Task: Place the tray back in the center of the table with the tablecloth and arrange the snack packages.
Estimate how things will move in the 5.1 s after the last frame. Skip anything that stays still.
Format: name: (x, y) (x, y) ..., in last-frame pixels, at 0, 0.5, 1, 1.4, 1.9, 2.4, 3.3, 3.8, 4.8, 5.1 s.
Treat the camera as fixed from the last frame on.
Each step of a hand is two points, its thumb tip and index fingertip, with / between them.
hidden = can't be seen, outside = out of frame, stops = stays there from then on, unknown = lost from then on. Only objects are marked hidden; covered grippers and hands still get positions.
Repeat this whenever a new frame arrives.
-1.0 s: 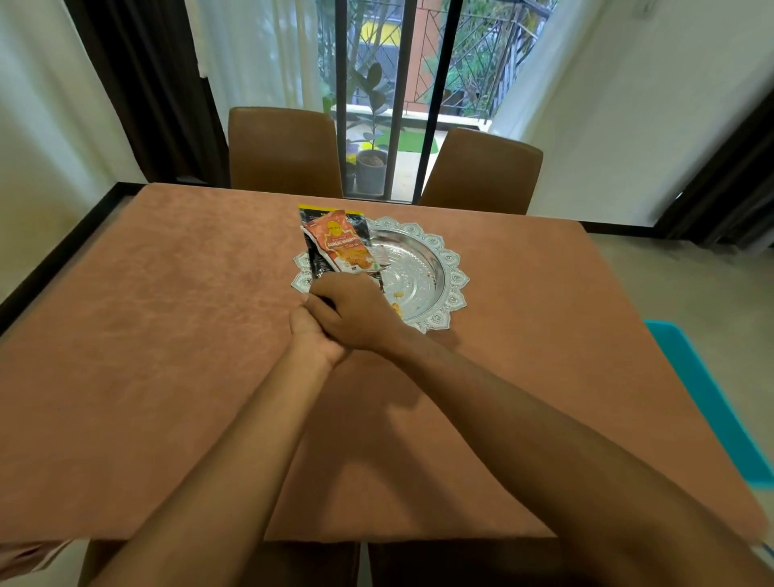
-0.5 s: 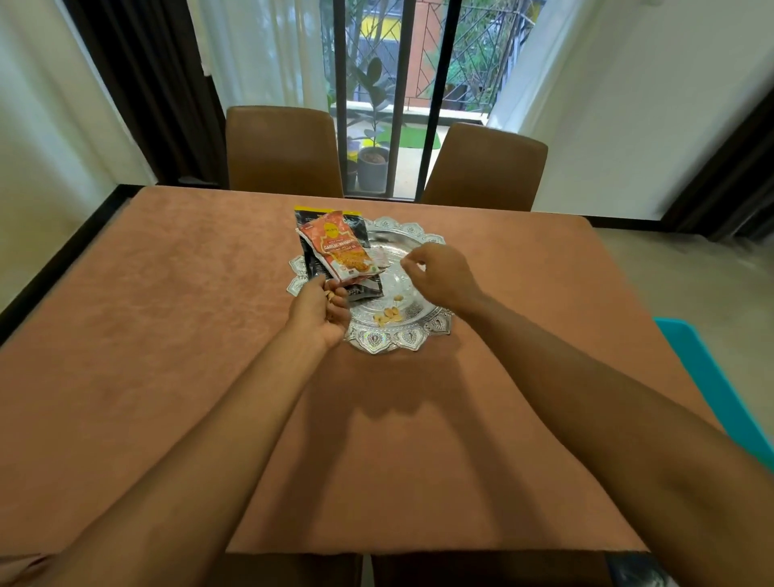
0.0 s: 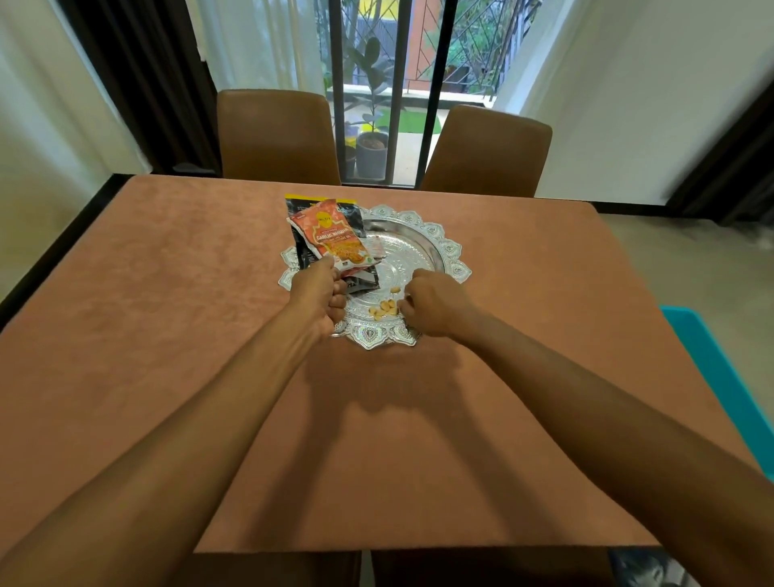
small yellow snack crumbs: (385, 310) hidden hidden hidden hidden hidden (342, 285) (336, 284) hidden hidden
left hand: (331, 258)/(331, 276) (328, 265)/(327, 279) (325, 274)/(320, 284) (321, 280)/(315, 287) (345, 255)/(351, 280) (321, 260)/(359, 262) (359, 278)/(351, 280) (354, 277)/(347, 281) (342, 305)/(348, 293) (326, 292)/(315, 298)
right hand: (404, 297)/(421, 309) (372, 306)/(387, 325) (353, 305)/(379, 319) (350, 294)/(381, 309) (308, 263)/(339, 288) (315, 262)/(344, 286) (426, 297)/(430, 304) (389, 322)/(388, 330) (333, 309)/(328, 301) (340, 268)/(335, 262)

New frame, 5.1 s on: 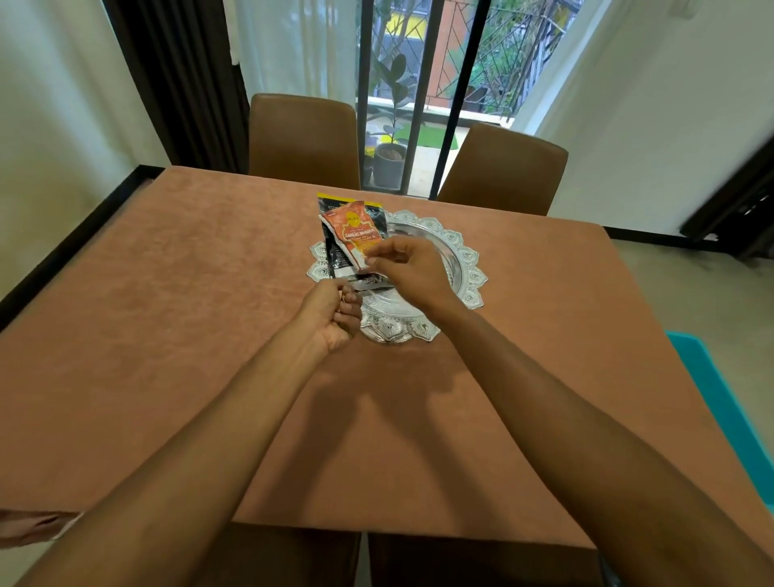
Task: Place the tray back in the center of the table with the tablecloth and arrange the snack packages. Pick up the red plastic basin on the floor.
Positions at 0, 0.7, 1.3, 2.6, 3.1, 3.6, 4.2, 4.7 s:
orange and black snack packages: (354, 238) (390, 245) (378, 269) hidden hidden hidden hidden hidden
left hand: (353, 287)/(344, 290) (306, 299)/(297, 291) (257, 352)/(252, 404) outside outside outside (137, 338)/(130, 344) (123, 336)/(127, 340)
right hand: (369, 264)/(365, 258) (367, 277)/(378, 261) (294, 400)/(297, 412) outside outside (55, 350)/(60, 361) (160, 328)/(176, 329) (162, 327)/(167, 333)

